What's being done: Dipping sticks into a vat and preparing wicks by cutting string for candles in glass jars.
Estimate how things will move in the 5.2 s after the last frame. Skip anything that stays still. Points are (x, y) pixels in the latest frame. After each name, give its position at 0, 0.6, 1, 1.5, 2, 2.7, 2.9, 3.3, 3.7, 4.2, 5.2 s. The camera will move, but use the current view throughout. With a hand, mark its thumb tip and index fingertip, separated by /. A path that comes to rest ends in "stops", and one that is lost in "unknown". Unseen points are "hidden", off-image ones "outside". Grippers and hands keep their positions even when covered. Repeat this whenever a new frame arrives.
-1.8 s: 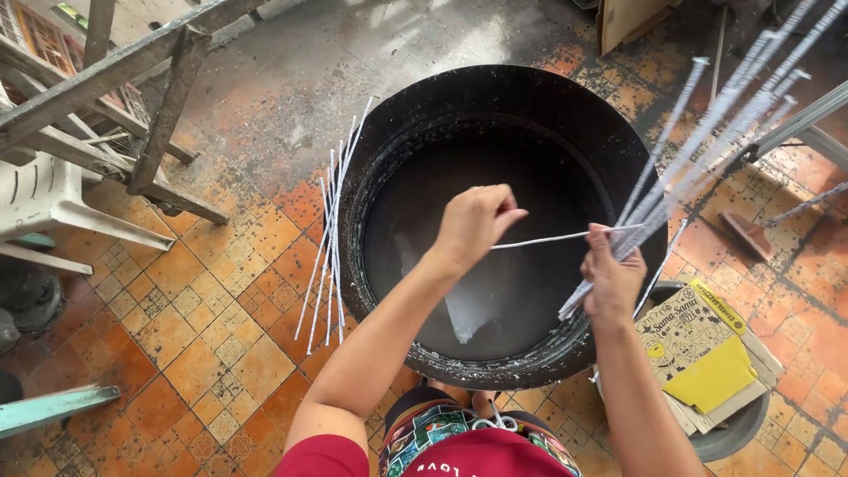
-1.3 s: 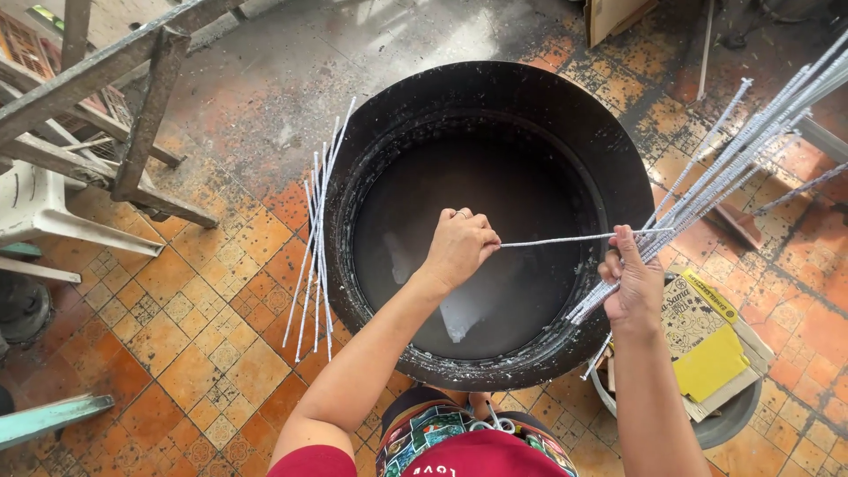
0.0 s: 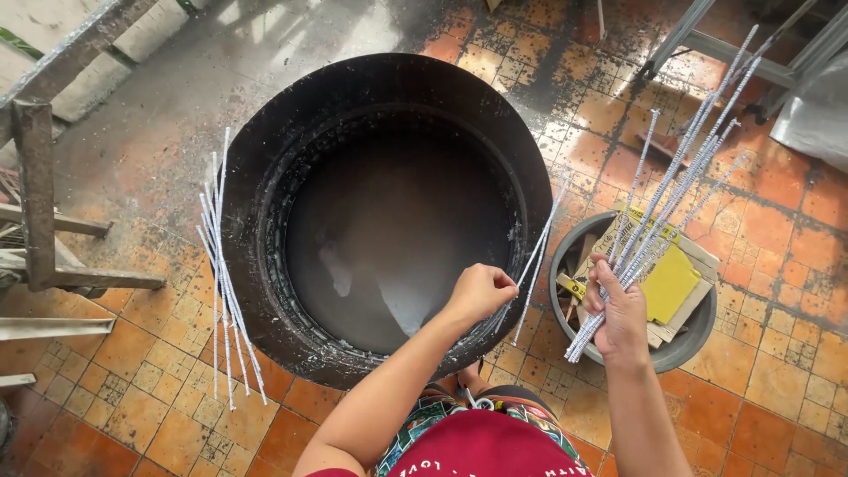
bundle of white wick sticks: (656, 232) (646, 238) (642, 239) (554, 231) (482, 201) (516, 185) (514, 163) (452, 132) (507, 144) (595, 166) (648, 231)
white wick stick: hidden hidden hidden hidden hidden (436, 234) (443, 235) (432, 198) (440, 216) (376, 190) (515, 267)
left hand: (513, 292)/(515, 291) (515, 309)/(518, 310) (512, 321)/(512, 322) (474, 297)/(477, 293) (444, 326)/(445, 316) (429, 272)/(437, 271) (430, 245)/(430, 244) (421, 208)/(414, 205) (383, 254)/(378, 248) (364, 235)/(366, 230) (507, 299)/(505, 293)
right hand: (599, 264)/(593, 256) (596, 268)/(589, 257) (591, 272)/(585, 263) (533, 263)/(524, 257) (461, 243)/(455, 237) (496, 237)/(492, 240) (477, 223)/(479, 223) (428, 207)/(435, 213) (469, 191)/(471, 193) (547, 207)/(545, 201) (596, 264)/(593, 255)

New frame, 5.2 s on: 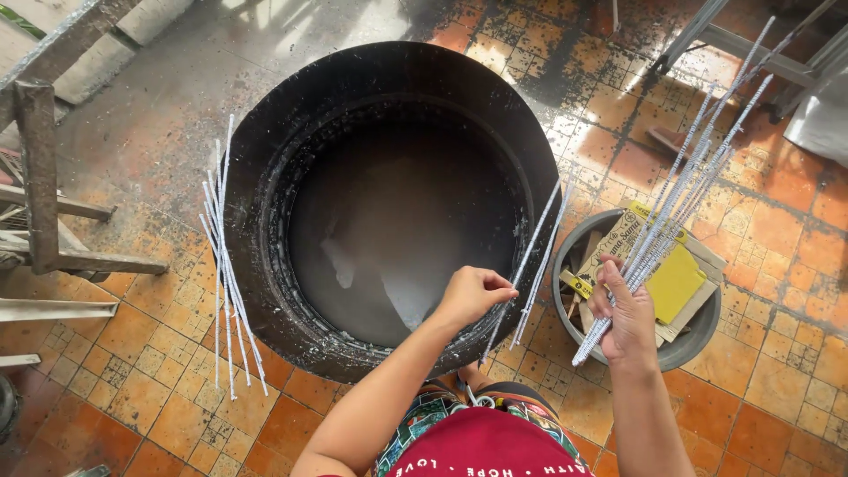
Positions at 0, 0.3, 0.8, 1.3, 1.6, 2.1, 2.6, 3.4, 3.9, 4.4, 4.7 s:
bundle of white wick sticks: (662, 232) (664, 242) (624, 218) (515, 196) (533, 204) (527, 171) (464, 142) (556, 136) (669, 224) (683, 217) (677, 226)
white wick stick: hidden hidden hidden (484, 235) (385, 223) (436, 238) (442, 202) (433, 219) (370, 238) (430, 256) (500, 265)
left hand: (514, 296)/(512, 290) (519, 305)/(523, 303) (497, 306)/(502, 302) (457, 317)/(459, 304) (400, 280)/(398, 279) (422, 270)/(430, 269) (436, 207)/(432, 201) (400, 236)/(394, 235) (377, 235)/(382, 235) (427, 259)/(429, 262) (494, 282)/(493, 276)
right hand: (607, 265)/(604, 255) (610, 271)/(606, 262) (590, 260)/(578, 249) (484, 235)/(477, 225) (501, 238)/(494, 231) (495, 227)/(482, 228) (431, 211)/(437, 204) (503, 190)/(502, 185) (621, 234)/(616, 232) (623, 241)/(614, 247) (619, 249)/(611, 245)

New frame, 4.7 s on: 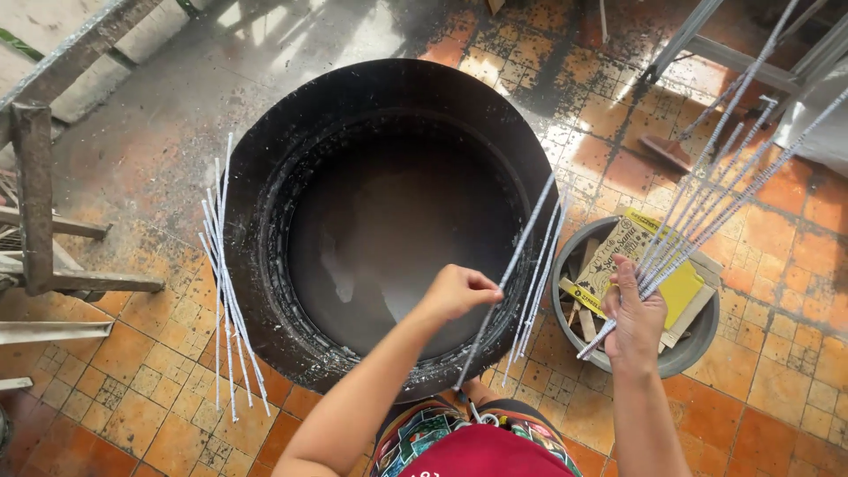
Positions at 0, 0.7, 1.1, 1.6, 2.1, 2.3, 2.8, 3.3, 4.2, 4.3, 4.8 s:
bundle of white wick sticks: (682, 238) (707, 261) (648, 234) (632, 226) (569, 230) (546, 224) (506, 245) (460, 242) (415, 207) (439, 209) (525, 220)
white wick stick: (505, 281) (533, 299) hidden hidden hidden hidden hidden hidden hidden hidden hidden
white wick stick: hidden hidden hidden hidden hidden hidden hidden hidden (414, 203) (384, 188) (410, 228)
left hand: (499, 298)/(497, 292) (487, 308)/(485, 301) (416, 378)/(386, 396) (410, 393)/(384, 404) (401, 341)/(401, 326) (393, 335)/(388, 340) (375, 328)/(372, 338) (378, 320)/(380, 327) (414, 322)/(417, 311) (405, 312)/(405, 304) (404, 285)/(410, 277)
right hand: (625, 262)/(616, 258) (643, 286)/(633, 280) (596, 266)/(583, 260) (588, 266)/(576, 260) (534, 292)/(524, 284) (516, 298)/(505, 291) (483, 312)/(473, 304) (453, 293)/(442, 283) (406, 261)/(400, 251) (421, 250)/(419, 240) (506, 256)/(488, 255)

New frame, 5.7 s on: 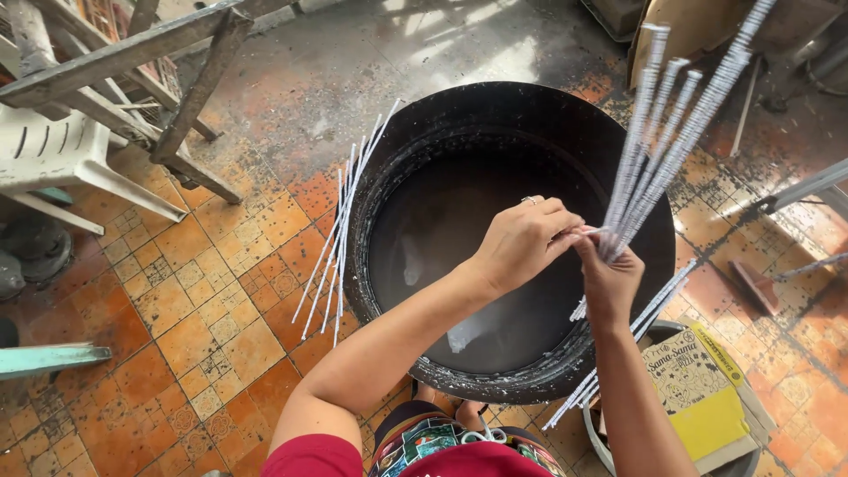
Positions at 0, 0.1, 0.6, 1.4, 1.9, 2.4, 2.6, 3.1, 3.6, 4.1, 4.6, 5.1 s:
bundle of white wick sticks: (643, 179) (663, 187) (741, 223) (708, 225) (749, 236) (796, 385) (794, 417) (791, 401) (787, 419) (781, 398) (739, 372) (573, 290)
white wick stick: (588, 231) (586, 238) (597, 246) (590, 256) (608, 264) (502, 259) (524, 293) (577, 320) (612, 364) hidden hidden hidden
left hand: (577, 235)/(568, 234) (559, 243)/(548, 241) (445, 251)/(465, 246) (466, 262)/(469, 261) (507, 271)/(503, 265) (479, 275)/(482, 271) (508, 305)/(505, 299) (569, 343)/(559, 332) (603, 369)/(594, 376) (529, 381)/(503, 382) (480, 388)/(456, 387) (482, 328)/(490, 323)
right hand: (570, 228)/(577, 236) (587, 227)/(592, 234) (666, 238)/(658, 248) (636, 244)/(631, 261) (664, 253)/(662, 266) (737, 376)/(728, 368) (726, 413)/(717, 406) (720, 408)/(710, 397) (724, 428)/(716, 416) (719, 414)/(708, 402) (687, 394)/(671, 381) (544, 311)/(539, 300)

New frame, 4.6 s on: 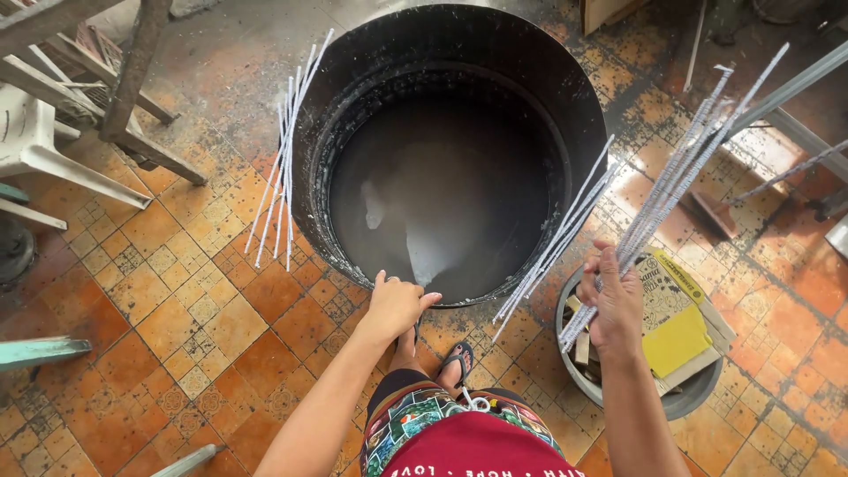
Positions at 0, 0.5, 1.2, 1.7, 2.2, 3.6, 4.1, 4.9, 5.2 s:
bundle of white wick sticks: (652, 219) (507, 177) (539, 168) (601, 200) (542, 112) (611, 133) (599, 127) (541, 140) (516, 127)
white wick stick: hidden hidden (431, 169) (464, 206) (495, 162) (511, 190) (493, 168) (421, 116) (318, 89)
left hand: (437, 294)/(417, 301) (433, 238)/(441, 232) (419, 215)/(418, 222) (441, 225)/(455, 214) (482, 149)/(477, 146) (415, 183)/(415, 184) (427, 181)/(424, 179) (375, 133)/(372, 131) (297, 105)/(289, 119)
right hand: (610, 249)/(597, 243) (482, 200)/(478, 193) (511, 183)/(503, 178) (564, 221)/(543, 217) (481, 166)/(496, 157) (549, 159)/(543, 172) (548, 145)/(546, 154) (496, 183)/(493, 180) (470, 181)/(469, 179)

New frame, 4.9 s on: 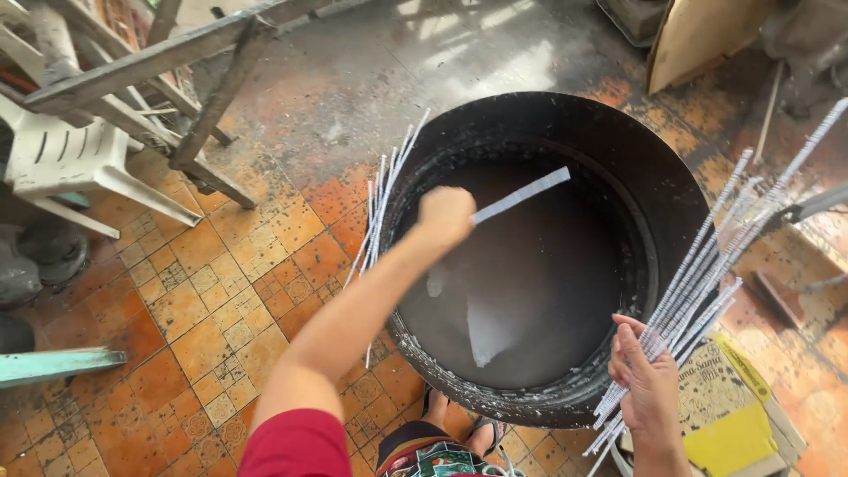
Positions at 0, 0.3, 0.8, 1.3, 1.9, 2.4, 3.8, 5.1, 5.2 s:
bundle of white wick sticks: (682, 291) (654, 274) (588, 264) (570, 259) (607, 269) (694, 316) (758, 269) (826, 373) (816, 418)
white wick stick: (507, 201) (402, 162) (410, 166) (401, 178) stops
white wick stick: hidden hidden hidden hidden hidden (515, 243) (619, 295) (477, 278) (492, 298)
left hand: (465, 223)/(462, 221) (384, 183)/(377, 199) (382, 195)/(385, 195) (378, 194)/(377, 196) (512, 359)/(516, 346) (495, 292)/(492, 295) (517, 266)/(499, 276) (503, 272)/(503, 273) (521, 293)/(521, 293)
right hand: (621, 327)/(613, 318) (592, 323)/(586, 313) (547, 314)/(540, 307) (538, 310)/(531, 304) (560, 299)/(554, 287) (645, 337)/(628, 321) (674, 288)/(673, 295) (761, 365)/(742, 356) (772, 399)/(755, 392)

